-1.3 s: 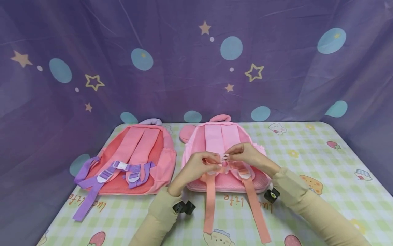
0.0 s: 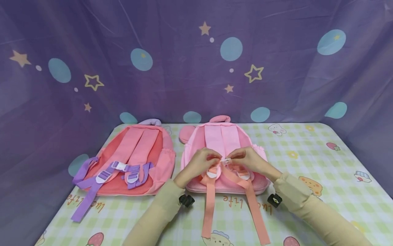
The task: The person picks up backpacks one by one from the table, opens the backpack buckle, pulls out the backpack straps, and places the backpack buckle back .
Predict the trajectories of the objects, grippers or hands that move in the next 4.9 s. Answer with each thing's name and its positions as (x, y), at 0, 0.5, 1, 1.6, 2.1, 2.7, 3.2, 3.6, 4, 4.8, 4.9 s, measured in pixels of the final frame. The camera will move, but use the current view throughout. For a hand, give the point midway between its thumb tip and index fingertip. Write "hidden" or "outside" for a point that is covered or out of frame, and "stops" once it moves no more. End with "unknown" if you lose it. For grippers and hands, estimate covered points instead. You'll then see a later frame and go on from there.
left hand: (216, 159) (216, 160) (216, 159) (216, 160) (216, 162) (221, 167) (221, 167) (219, 165) (217, 163) stops
right hand: (224, 160) (224, 161) (225, 163) (229, 167) (231, 168) (230, 168) (230, 169) (232, 170) (233, 171) (235, 176) (235, 176)

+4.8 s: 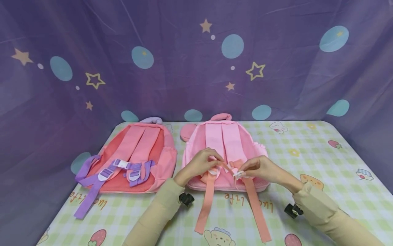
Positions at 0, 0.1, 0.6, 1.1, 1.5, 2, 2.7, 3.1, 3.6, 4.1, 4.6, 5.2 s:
light pink backpack with peach straps: (225, 155) (225, 155) (225, 156) (225, 156) (225, 155) (225, 156) (225, 155) (225, 155) (225, 155) (225, 154) (226, 154) (237, 154)
left hand: (218, 161) (217, 162) (216, 162) (215, 163) (216, 165) (218, 166) (216, 169) (208, 173) (200, 175) (197, 177) (197, 177) (209, 177)
right hand: (236, 173) (236, 174) (237, 178) (239, 182) (240, 189) (240, 192) (246, 186) (250, 177) (245, 174) (244, 178) (244, 179) (258, 179)

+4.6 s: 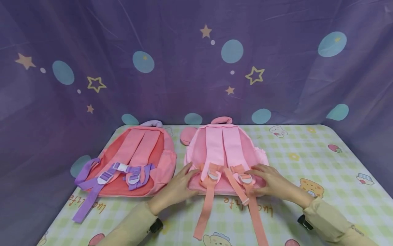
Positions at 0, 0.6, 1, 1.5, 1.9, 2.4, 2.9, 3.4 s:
light pink backpack with peach straps: (225, 158) (237, 158) (244, 158) (255, 158) (262, 158) (272, 157) (282, 158) (291, 159)
left hand: (197, 181) (209, 181) (216, 180) (228, 179) (236, 179) (247, 179) (256, 180) (266, 180)
right hand: (244, 183) (258, 183) (266, 182) (279, 181) (287, 179) (299, 180) (309, 179) (318, 179)

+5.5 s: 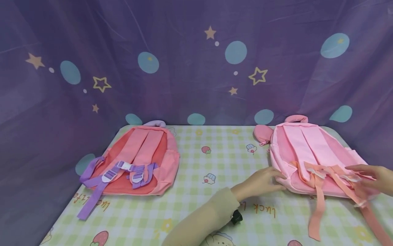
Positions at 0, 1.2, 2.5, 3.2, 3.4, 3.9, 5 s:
left hand: (282, 184) (222, 174) (149, 171) (127, 173) (122, 174) (111, 172) (104, 180)
right hand: (344, 179) (262, 170) (197, 173) (178, 175) (174, 174) (160, 175) (151, 183)

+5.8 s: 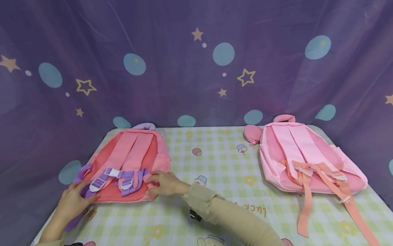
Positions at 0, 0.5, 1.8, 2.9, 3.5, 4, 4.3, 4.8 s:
coral backpack with purple straps: (127, 165) (132, 165) (158, 163) (177, 163) (189, 162) (198, 162) (203, 162) (210, 162)
left hand: (91, 189) (97, 189) (127, 187) (147, 187) (159, 188) (170, 190) (176, 190) (183, 190)
right hand: (141, 188) (147, 188) (178, 185) (200, 185) (213, 184) (224, 185) (230, 185) (238, 185)

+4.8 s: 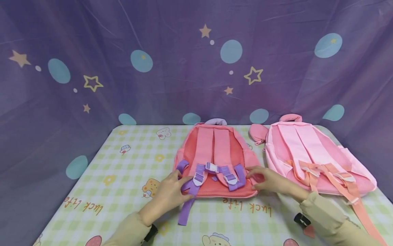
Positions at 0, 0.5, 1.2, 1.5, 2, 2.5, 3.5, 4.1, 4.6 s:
left hand: (189, 187) (187, 180) (202, 168) (205, 166) (206, 165) (207, 165) (208, 164) (203, 162) (199, 159)
right hand: (244, 183) (245, 174) (222, 170) (217, 168) (212, 168) (210, 167) (213, 165) (216, 165) (216, 167)

